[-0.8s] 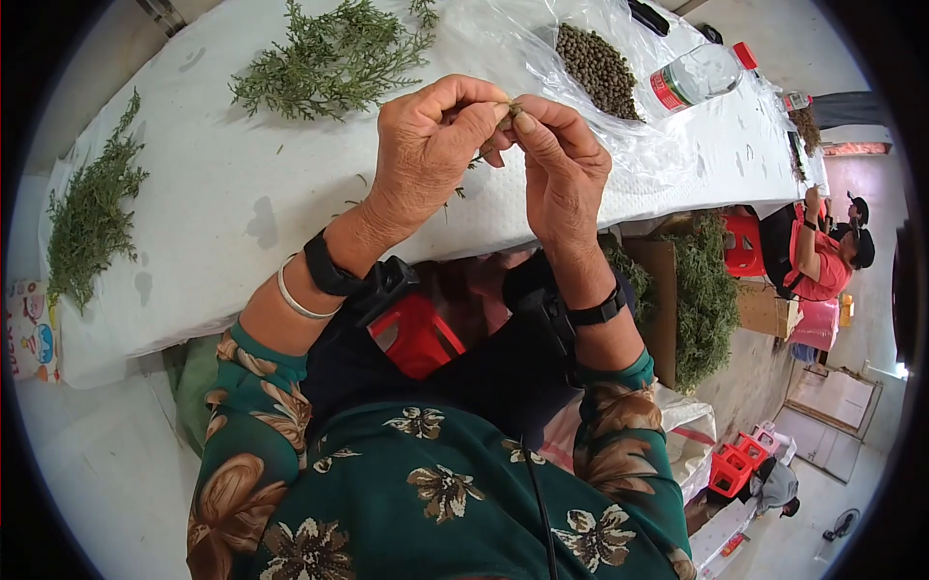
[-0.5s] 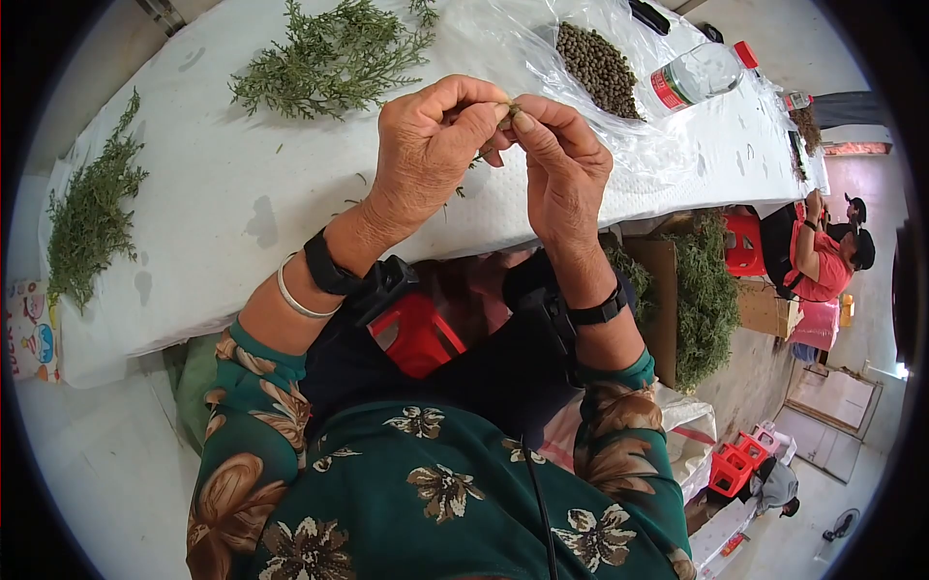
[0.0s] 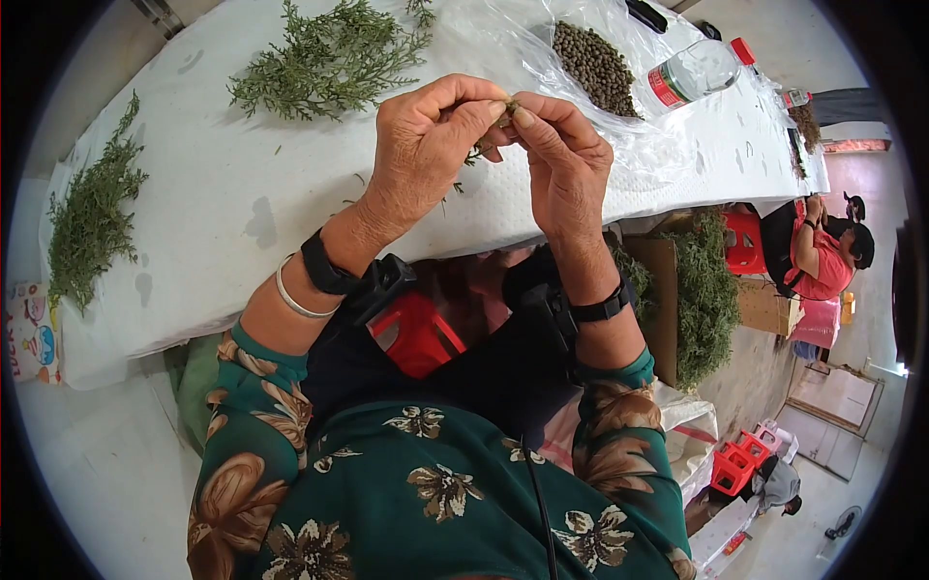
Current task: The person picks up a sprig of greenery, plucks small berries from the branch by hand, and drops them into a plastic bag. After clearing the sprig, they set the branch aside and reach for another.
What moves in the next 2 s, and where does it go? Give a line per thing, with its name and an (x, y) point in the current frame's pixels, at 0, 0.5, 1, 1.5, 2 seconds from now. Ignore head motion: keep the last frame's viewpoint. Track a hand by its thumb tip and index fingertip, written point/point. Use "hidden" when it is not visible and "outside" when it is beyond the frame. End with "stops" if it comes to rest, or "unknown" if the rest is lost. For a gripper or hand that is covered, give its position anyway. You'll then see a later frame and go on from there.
small twig with berries: (505, 116) (505, 117) (503, 120) (504, 114) (466, 88)
left hand: (495, 105)/(507, 101) (492, 107)/(505, 104) (495, 112)/(503, 110) (494, 106)/(503, 98) (463, 72)/(467, 55)
right hand: (530, 115)/(522, 104) (528, 116)/(522, 107) (524, 123)/(516, 106) (532, 110)/(520, 97) (494, 132)/(483, 117)

